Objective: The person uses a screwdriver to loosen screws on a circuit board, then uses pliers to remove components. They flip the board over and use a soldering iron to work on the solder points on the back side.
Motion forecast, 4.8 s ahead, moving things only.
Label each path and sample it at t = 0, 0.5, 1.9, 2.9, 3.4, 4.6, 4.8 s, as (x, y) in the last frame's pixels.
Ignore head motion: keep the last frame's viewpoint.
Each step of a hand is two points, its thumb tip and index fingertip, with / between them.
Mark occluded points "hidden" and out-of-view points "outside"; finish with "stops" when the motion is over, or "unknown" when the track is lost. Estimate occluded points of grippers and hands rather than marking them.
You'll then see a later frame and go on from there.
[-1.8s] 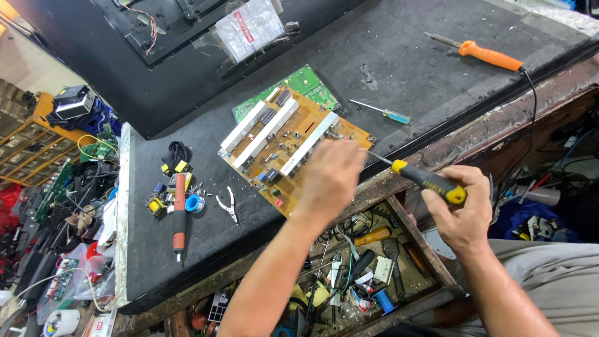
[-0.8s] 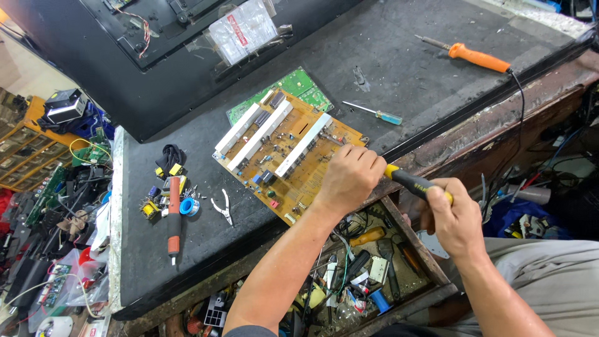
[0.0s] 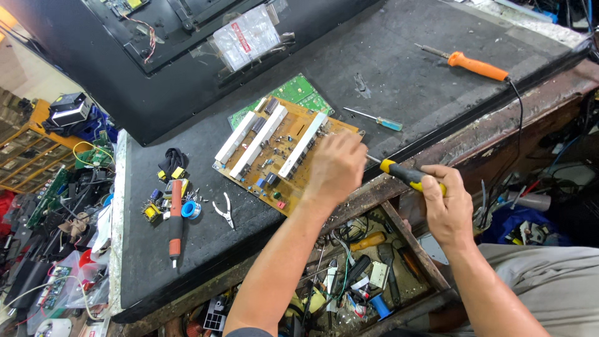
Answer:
yellow and black screwdriver: (389, 168) (393, 160) (393, 163) (409, 153) (406, 149) (402, 148) (401, 147)
left hand: (363, 153)/(364, 150) (318, 137)/(321, 128) (319, 136)/(322, 130) (318, 134)/(323, 132) (317, 130)/(324, 130) (327, 133)/(320, 132) (327, 133)/(320, 131)
right hand: (429, 178)/(429, 169) (426, 171)/(438, 152) (437, 167)/(426, 164) (439, 164)/(453, 156) (436, 159)/(447, 151) (433, 153)/(443, 148) (439, 149)/(442, 145)

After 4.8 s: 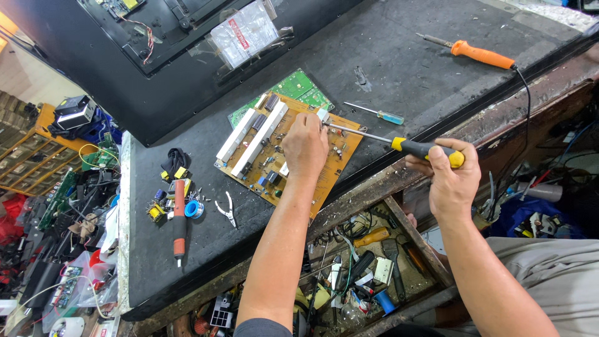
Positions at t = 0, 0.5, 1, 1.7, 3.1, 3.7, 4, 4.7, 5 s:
left hand: (325, 131)/(318, 130) (321, 131)/(315, 134) (315, 138)/(311, 141) (208, 197)/(210, 200) (324, 133)/(322, 120) (321, 132)/(326, 118) (321, 127)/(325, 120) (316, 125)/(324, 117) (321, 129)/(325, 120)
right hand: (438, 145)/(442, 141) (417, 164)/(421, 156) (438, 147)/(441, 141) (432, 145)/(436, 139) (440, 146)/(439, 140) (432, 158)/(444, 136) (430, 155)/(441, 135) (444, 141)/(436, 142) (438, 145)/(436, 140)

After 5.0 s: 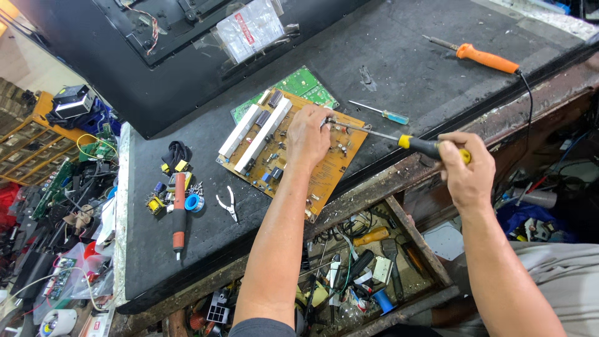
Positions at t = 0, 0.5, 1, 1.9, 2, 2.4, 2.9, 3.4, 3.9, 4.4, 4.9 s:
yellow and black screwdriver: (405, 141) (406, 143) (406, 143) (421, 81) (412, 86) stops
left hand: (328, 124)/(333, 116) (330, 127)/(326, 113) (328, 127)/(333, 118) (329, 124)/(332, 127) (331, 124)/(331, 127) (328, 129)/(330, 129) (327, 125)/(329, 127) (331, 125)/(332, 122) (219, 185)/(214, 185) (282, 153)/(280, 147) (325, 141)/(333, 128)
right hand: (446, 143)/(443, 139) (454, 144)/(442, 146) (457, 149)/(449, 140) (434, 96)/(454, 78) (424, 104)/(440, 89) (422, 110)/(436, 88) stops

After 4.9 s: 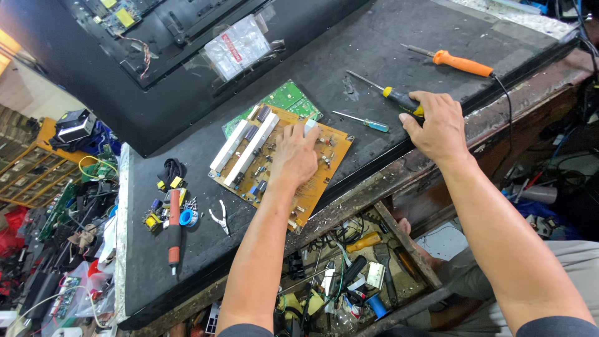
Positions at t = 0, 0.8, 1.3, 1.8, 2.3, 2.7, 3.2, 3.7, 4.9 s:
black-handled pliers: hidden hidden hidden hidden hidden hidden hidden (318, 257) (317, 205)
left hand: (310, 151)/(317, 138) (296, 168)/(291, 158) (294, 162)/(289, 163) (297, 166)/(288, 159) (297, 169)/(284, 156) unknown
right hand: (402, 117)/(412, 94) (355, 218)/(352, 214) (369, 255)/(355, 261) (359, 240)/(366, 252) (322, 274)/(329, 277) (330, 286)/(328, 291) (319, 317)/(325, 317) (325, 245)/(321, 242) (312, 206)/(313, 214)

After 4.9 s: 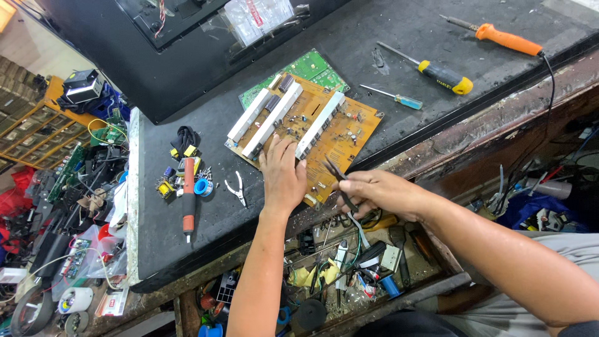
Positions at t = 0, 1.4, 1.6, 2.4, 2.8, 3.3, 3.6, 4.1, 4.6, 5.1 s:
black-handled pliers: (342, 182) (328, 183) (341, 172) (340, 180) (340, 171) (340, 167) (345, 171) (342, 176) (343, 173) (354, 165)
left hand: (303, 160)/(297, 143) (304, 164)/(303, 146) (313, 167)/(315, 156) (306, 148)/(309, 150) (310, 148)/(313, 149) (312, 150)/(312, 152) (307, 148)/(310, 148) (313, 147)/(322, 143) (317, 152)/(323, 148) (319, 140)/(321, 141)
right hand: (339, 182)/(335, 190) (330, 185)/(319, 190) (344, 172)/(332, 181) (347, 168)/(332, 194) (347, 161)/(330, 184) (344, 166)/(331, 173) (347, 166)/(334, 175) (346, 170)/(334, 174) (350, 167)/(335, 175) (358, 161)/(343, 173)

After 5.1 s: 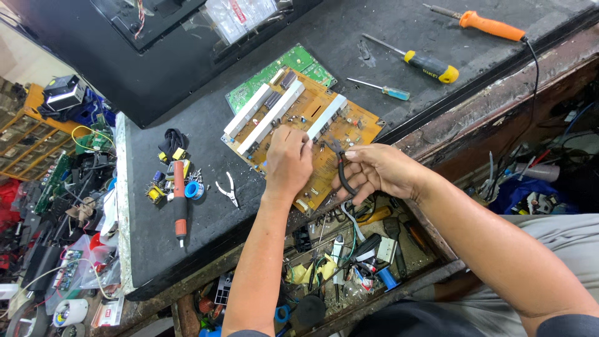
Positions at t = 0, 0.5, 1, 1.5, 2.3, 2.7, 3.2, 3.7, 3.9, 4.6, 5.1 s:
black-handled pliers: (342, 160) (349, 147) (342, 159) (333, 158) stops
left hand: (306, 138)/(309, 138) (321, 146)/(319, 143) (300, 134)/(302, 134) (289, 124)/(292, 120) (297, 132)/(296, 119) stops
right hand: (346, 156)/(332, 169) (356, 147)/(339, 154) (348, 155)/(337, 173) (337, 152)/(325, 171) (335, 164)/(329, 162) (336, 164)/(332, 161) (335, 165)/(330, 163) (337, 156)/(326, 162) (336, 156)/(327, 162) (334, 163)/(330, 160) (335, 164)/(331, 160)

